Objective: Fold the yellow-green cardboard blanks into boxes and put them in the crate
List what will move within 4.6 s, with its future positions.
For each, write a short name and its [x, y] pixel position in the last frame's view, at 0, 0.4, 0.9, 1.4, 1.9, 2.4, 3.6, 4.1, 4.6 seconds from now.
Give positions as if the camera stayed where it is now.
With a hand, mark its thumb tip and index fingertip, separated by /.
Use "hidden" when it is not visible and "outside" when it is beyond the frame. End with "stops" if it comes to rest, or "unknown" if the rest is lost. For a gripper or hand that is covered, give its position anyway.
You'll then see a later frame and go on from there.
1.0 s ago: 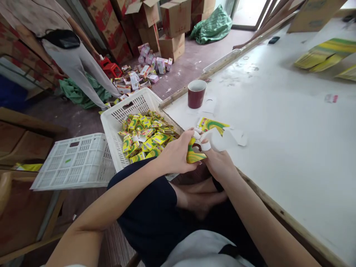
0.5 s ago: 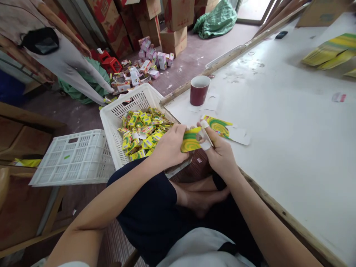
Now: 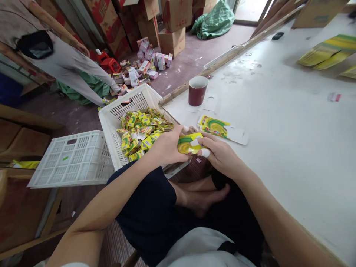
yellow-green cardboard box: [190, 144] [192, 148] [181, 142] hidden hidden hidden hidden hidden hidden
yellow-green cardboard box: [216, 128] [216, 128] [213, 127] [180, 129] [183, 133] [188, 146] [189, 143] [194, 146] [180, 137]
left hand: [191, 156]/[188, 133] [192, 159]/[192, 134] [179, 151]/[175, 126] [187, 121]/[191, 119] [187, 126]/[183, 123] [196, 165]/[192, 140] [189, 154]/[188, 138] [193, 158]/[191, 137] [178, 152]/[176, 129]
right hand: [195, 149]/[193, 149] [187, 152]/[189, 143] [220, 135]/[219, 132] [188, 149]/[200, 132] [187, 141]/[190, 140] [200, 145]/[191, 149] [189, 150]/[186, 133] [192, 153]/[190, 144] [210, 139]/[212, 124]

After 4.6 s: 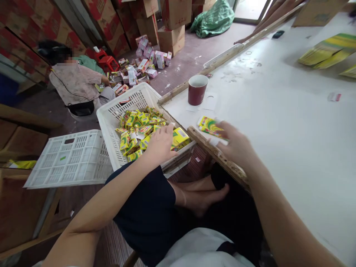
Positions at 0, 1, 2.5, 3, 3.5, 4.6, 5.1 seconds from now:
yellow-green cardboard box: [212, 127] [214, 113] [189, 138] [196, 141] [198, 149] [189, 147] [189, 142]
left hand: [178, 152]/[176, 129] [204, 154]/[191, 127] [194, 152]/[185, 135] [195, 150]/[190, 127] [196, 157]/[201, 135] [195, 156]/[197, 141] [192, 155]/[186, 136]
right hand: [211, 139]/[213, 124] [214, 132]/[230, 121] [200, 137]/[202, 117] [208, 127]/[194, 131] [199, 138]/[191, 127] [190, 150]/[178, 135] [195, 149]/[187, 148]

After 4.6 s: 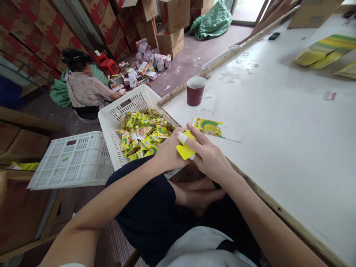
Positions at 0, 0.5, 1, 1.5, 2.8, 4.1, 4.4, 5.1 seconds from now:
yellow-green cardboard box: [186, 146] [187, 141] [191, 142] [196, 146] [181, 140] hidden hidden hidden
yellow-green cardboard box: [210, 128] [210, 128] [210, 128] [210, 128] [208, 126] [171, 144] [182, 138] [188, 142]
left hand: [193, 155]/[194, 140] [189, 153]/[183, 135] [189, 153]/[188, 131] [196, 157]/[191, 136] [186, 152]/[181, 138] [163, 117]/[169, 126] [182, 123]/[182, 128] [189, 155]/[188, 137]
right hand: [188, 149]/[176, 134] [192, 147]/[184, 146] [189, 152]/[190, 134] [192, 156]/[197, 133] [218, 134]/[221, 127] [167, 155]/[175, 143] [191, 140]/[193, 143] unknown

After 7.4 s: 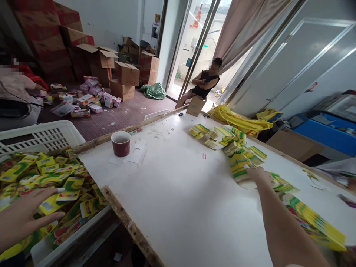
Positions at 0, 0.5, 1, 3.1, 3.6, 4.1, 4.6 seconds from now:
stack of yellow-green cardboard blanks: [241, 168] [213, 175] [155, 189] hidden [146, 220] [148, 219] [160, 212]

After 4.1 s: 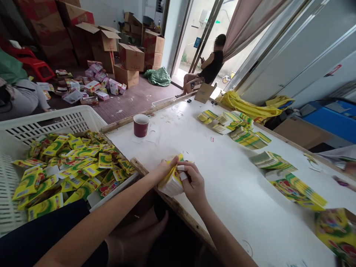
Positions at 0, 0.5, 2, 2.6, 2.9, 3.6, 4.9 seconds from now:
stack of yellow-green cardboard blanks: [174, 177] [179, 175] [197, 178] [197, 180] [197, 180] [197, 180] [195, 182]
right hand: [183, 172]/[178, 170] [191, 170]/[189, 163] [208, 196]/[209, 180] [202, 197]/[206, 189] [202, 200]/[202, 196] [202, 199]/[202, 200] [220, 189]/[209, 188]

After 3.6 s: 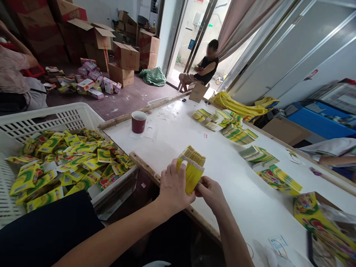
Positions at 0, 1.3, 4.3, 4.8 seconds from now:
stack of yellow-green cardboard blanks: [191, 169] [189, 170] [173, 162] [166, 158]
left hand: [189, 189]/[185, 164] [186, 188]/[175, 159] [165, 160]/[176, 156] [164, 155]/[167, 152]
right hand: [196, 186]/[196, 187] [211, 173]/[201, 175] [212, 188]/[209, 190] unknown

